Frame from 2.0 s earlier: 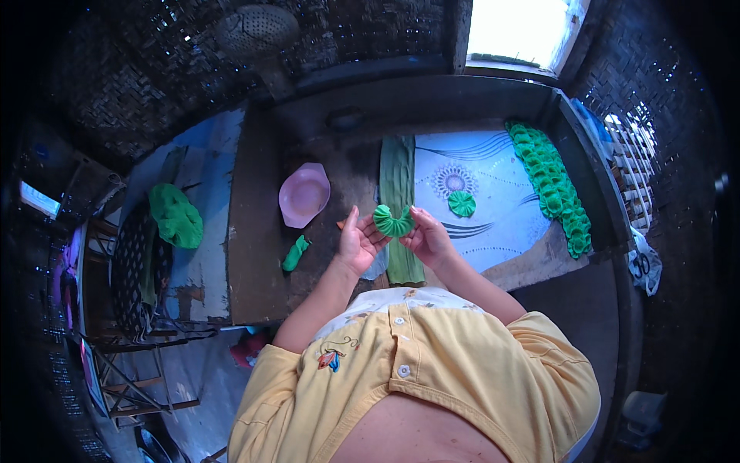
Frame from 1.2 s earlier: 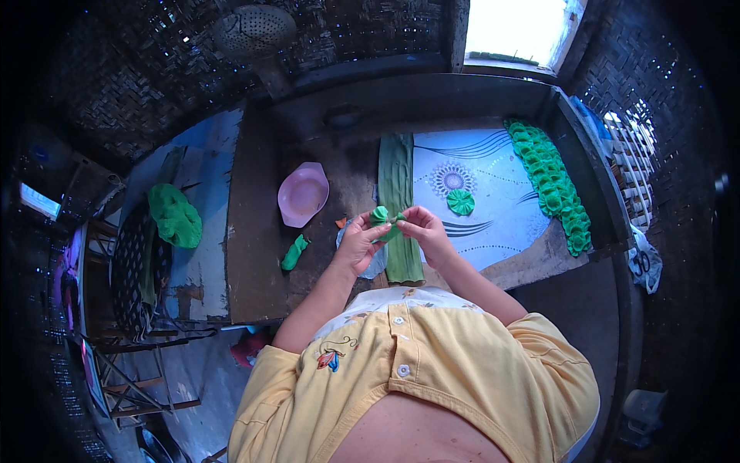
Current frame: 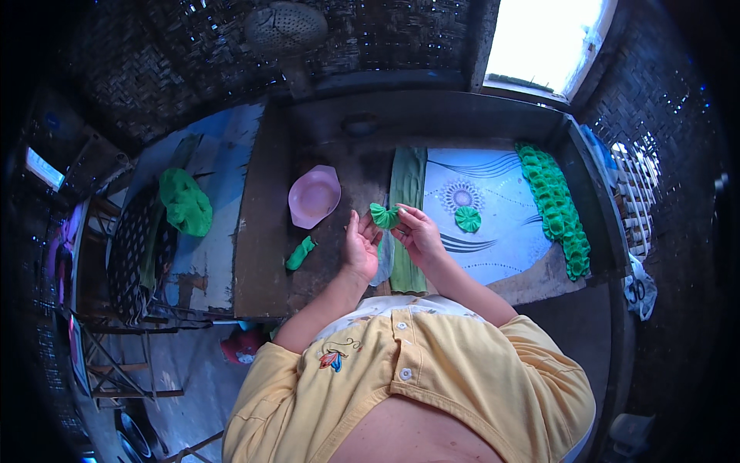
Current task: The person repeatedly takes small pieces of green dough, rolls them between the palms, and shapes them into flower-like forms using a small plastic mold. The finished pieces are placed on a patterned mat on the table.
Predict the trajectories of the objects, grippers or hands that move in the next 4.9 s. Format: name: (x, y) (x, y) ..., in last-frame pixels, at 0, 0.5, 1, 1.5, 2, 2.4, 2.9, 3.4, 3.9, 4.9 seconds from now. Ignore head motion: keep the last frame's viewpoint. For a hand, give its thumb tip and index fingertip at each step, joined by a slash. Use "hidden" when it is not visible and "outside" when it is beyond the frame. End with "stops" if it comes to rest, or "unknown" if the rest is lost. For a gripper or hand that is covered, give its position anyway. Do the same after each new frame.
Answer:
green pleated dough flower: (384, 216) (387, 221) (383, 217) (388, 218) (388, 224) (392, 231) (392, 226) (392, 231) (392, 232) (384, 224)
left hand: (350, 211)/(372, 209) (354, 210)/(377, 214) (351, 207)/(373, 211) (388, 225)/(382, 214) (387, 230)/(385, 217) (389, 233)/(387, 220) (389, 231)/(378, 212) (392, 236)/(380, 214) (388, 233)/(381, 217) (353, 215)/(379, 217)
right hand: (401, 211)/(396, 205) (399, 220)/(401, 200) (402, 223)/(392, 225) (402, 226)/(404, 220) (401, 232)/(394, 219) (399, 232)/(392, 203) (398, 230)/(397, 199) (400, 234)/(396, 203) (400, 230)/(398, 198) (374, 248)/(385, 220)

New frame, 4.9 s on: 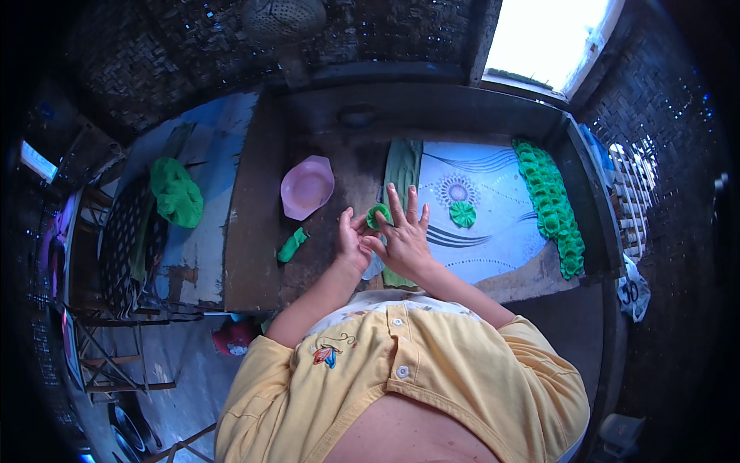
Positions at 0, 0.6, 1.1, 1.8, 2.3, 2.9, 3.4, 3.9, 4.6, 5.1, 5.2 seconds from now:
green pleated dough flower: (378, 216) (471, 196) (478, 190) (364, 209) (373, 227) (355, 236) (361, 234) (428, 203) hidden hidden hidden
green round dough flower: (462, 214) (462, 214) (458, 209) (334, 239) (323, 242) (319, 240) (335, 237) (427, 199) hidden hidden hidden
left hand: (347, 207)/(373, 210) (358, 211)/(377, 219) (345, 209)/(367, 209) (327, 187)/(354, 173) (328, 185)/(354, 172) (324, 177)/(348, 161) (313, 180)/(338, 168) (326, 212)/(350, 193) (305, 237)/(317, 225) (296, 239)/(304, 228) (301, 237)/(300, 227)
right hand: (367, 241)/(378, 213) (461, 203)/(461, 199) (466, 206)/(476, 192) (371, 244)/(362, 214) (379, 246)/(357, 235) (391, 246)/(358, 235) (378, 231)/(362, 208) (431, 212)/(435, 177) (552, 239)/(567, 210) (564, 202)/(567, 186) (530, 191)/(529, 180)

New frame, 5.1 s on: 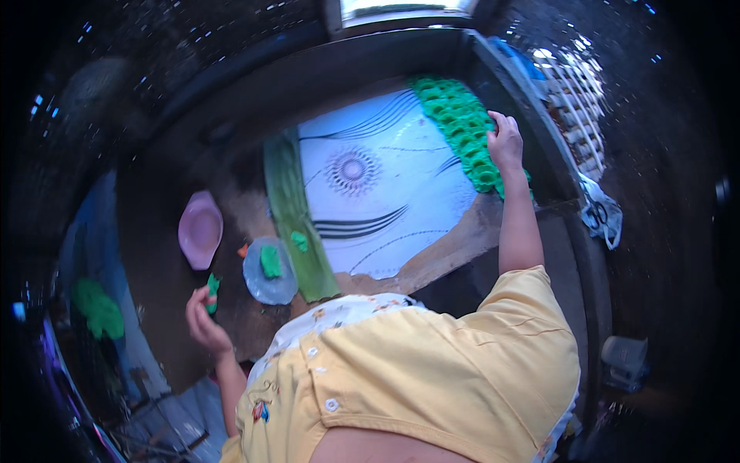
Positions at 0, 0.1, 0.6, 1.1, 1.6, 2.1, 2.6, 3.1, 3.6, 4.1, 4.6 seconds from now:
green dough log: (213, 293) (213, 293) (218, 282) (223, 281) (267, 268) (279, 302) (218, 281) (214, 305) stops
green dough piece: (271, 260) (271, 260) (271, 260) (269, 247) (264, 247) (272, 263) (285, 215) (214, 311) (174, 363) (167, 377) hidden
left hand: (199, 305)/(203, 289) (209, 293)/(205, 282) (229, 291)/(211, 278) (228, 278)/(218, 269) (279, 256)/(275, 241) (277, 272)/(291, 261) (230, 279)/(217, 270) (175, 280)/(179, 217) (139, 338)/(127, 263) unknown
right hand: (489, 136)/(488, 116) (440, 139)/(435, 125) (303, 236)/(302, 231) (277, 253)/(279, 247) (270, 243)/(259, 239) (254, 263)/(278, 257) (336, 178)/(310, 183) (191, 310)/(172, 211) (166, 389)/(98, 286) (178, 414)/(98, 307) (152, 338)/(122, 234)

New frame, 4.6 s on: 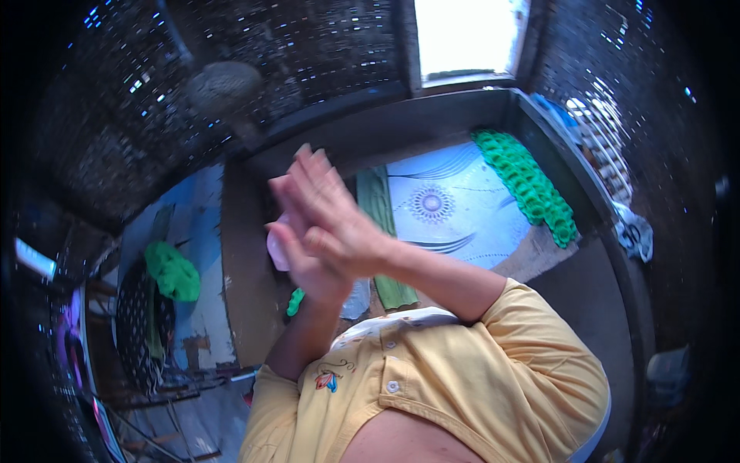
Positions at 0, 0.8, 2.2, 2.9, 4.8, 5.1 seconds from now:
clear round plastic sheet: (356, 300) (356, 300) (356, 285) (362, 263) (362, 209) (380, 278)
green dough piece: hidden hidden (384, 258) (366, 259) (365, 216) (386, 279)
left hand: (280, 229)/(302, 176) (307, 244)/(332, 181) (339, 268)/(319, 266) (339, 244)/(331, 244) (386, 324)/(397, 317) (388, 322)/(397, 318)
right hand: (289, 254)/(286, 174) (339, 321)/(302, 235) (380, 256)/(380, 250) (370, 268)/(366, 257) (364, 210)/(375, 191) (384, 269)/(386, 245)

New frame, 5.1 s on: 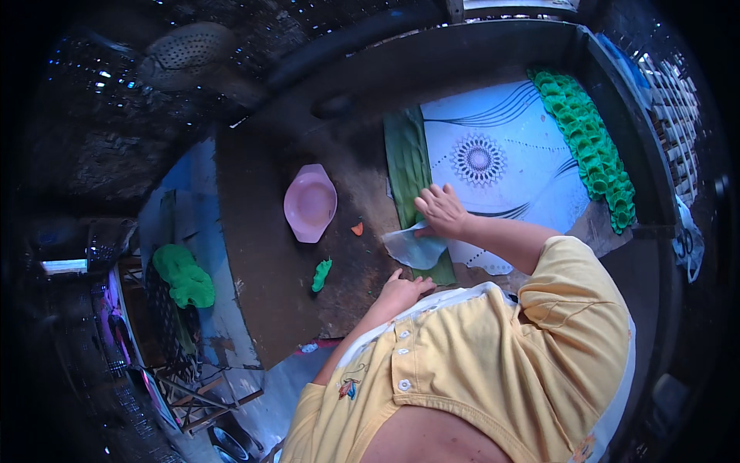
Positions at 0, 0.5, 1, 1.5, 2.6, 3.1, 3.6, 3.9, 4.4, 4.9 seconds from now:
clear round plastic sheet: (414, 245) (405, 166) (398, 173) (399, 283) (385, 325) stops
green dough piece: (421, 245) (410, 207) (396, 164) (445, 209) (388, 215) (393, 218) (403, 257) (419, 258) (390, 222) (402, 235)
left hand: (421, 294)/(431, 287) (421, 296)/(431, 288) (423, 261)/(409, 237) (392, 236)/(362, 204) (380, 231)/(369, 217) (386, 233)/(373, 220) (371, 210)/(411, 229) (378, 217)/(411, 235) (346, 218)/(379, 212) (339, 223)/(384, 221)
right hand: (419, 234)/(422, 206) (402, 154)/(405, 131) (383, 148)/(399, 134) (435, 192)/(443, 188) (379, 272)/(376, 214) (406, 230)/(389, 202) (413, 240)/(388, 205) (394, 240)/(398, 201) (420, 216)/(403, 227) (418, 215)/(409, 215)

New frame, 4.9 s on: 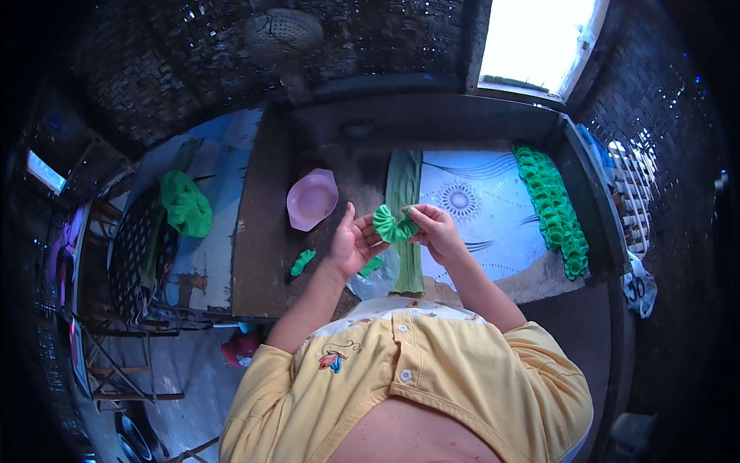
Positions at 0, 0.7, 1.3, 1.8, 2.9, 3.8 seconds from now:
green dough piece: (394, 226) (400, 229) (400, 243) (399, 246) (399, 227) (458, 232)
left hand: (347, 204)/(382, 214) (381, 226)/(388, 221) (384, 242)/(391, 228) (386, 243)/(392, 228) (385, 224)/(380, 203) (363, 230)/(357, 217)
right hand: (413, 209)/(404, 211) (408, 214)/(398, 211) (406, 235)/(395, 225) (400, 235)/(394, 222) (407, 215)/(404, 191) (470, 238)/(478, 218)

